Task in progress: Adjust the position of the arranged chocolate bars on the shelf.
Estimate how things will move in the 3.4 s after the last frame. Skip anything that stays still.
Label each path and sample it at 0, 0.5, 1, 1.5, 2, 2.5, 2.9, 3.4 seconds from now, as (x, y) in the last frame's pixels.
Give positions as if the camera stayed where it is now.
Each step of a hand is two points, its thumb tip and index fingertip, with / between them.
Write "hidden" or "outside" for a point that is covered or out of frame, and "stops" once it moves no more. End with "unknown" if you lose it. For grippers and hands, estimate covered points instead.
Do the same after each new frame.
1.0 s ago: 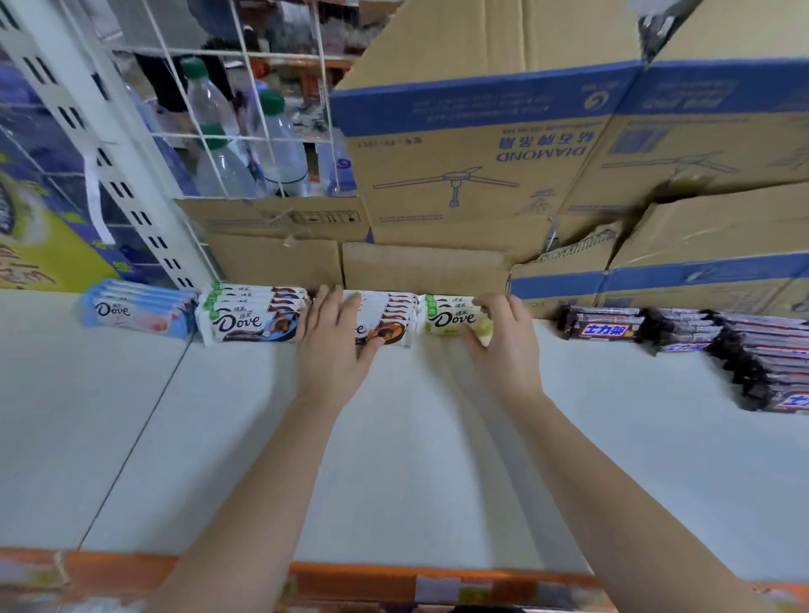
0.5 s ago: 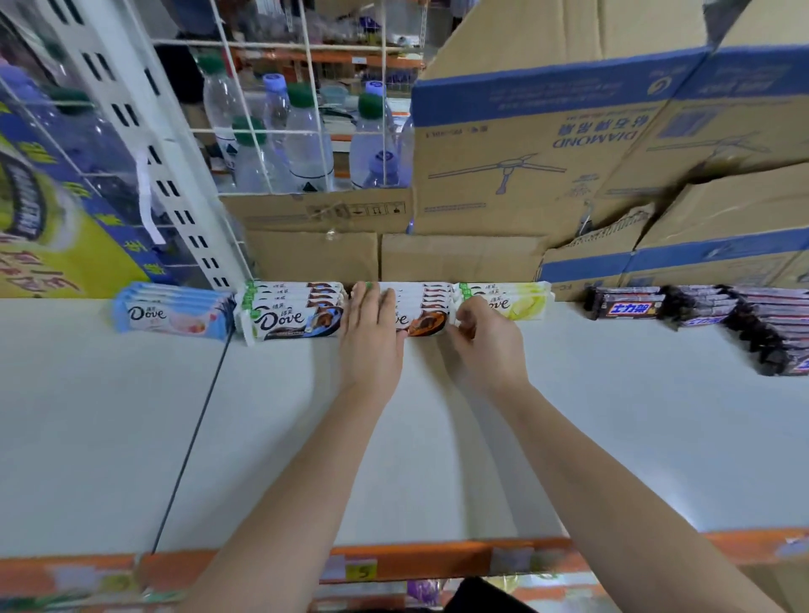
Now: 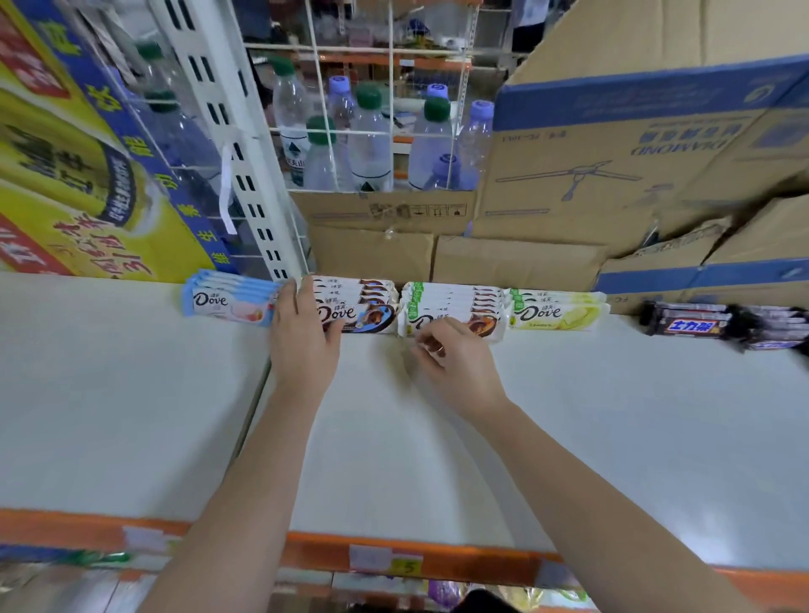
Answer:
stack of light blue Dove bars: (231, 298) (231, 298) (231, 298) (231, 298) (231, 298) (246, 298) (252, 298) (265, 300)
left hand: (336, 319)/(305, 280) (343, 324)/(315, 279) (356, 322)/(316, 278) (361, 319)/(312, 276) (358, 318)/(312, 273) (255, 304)/(206, 272) (268, 312)/(188, 266) (279, 311)/(184, 267)
right hand: (418, 348)/(418, 343) (400, 347)/(398, 341) (402, 351)/(396, 345) (422, 338)/(415, 337) (422, 335)/(412, 335) (335, 338)/(328, 337) (318, 336)/(312, 329) (306, 338)/(304, 332)

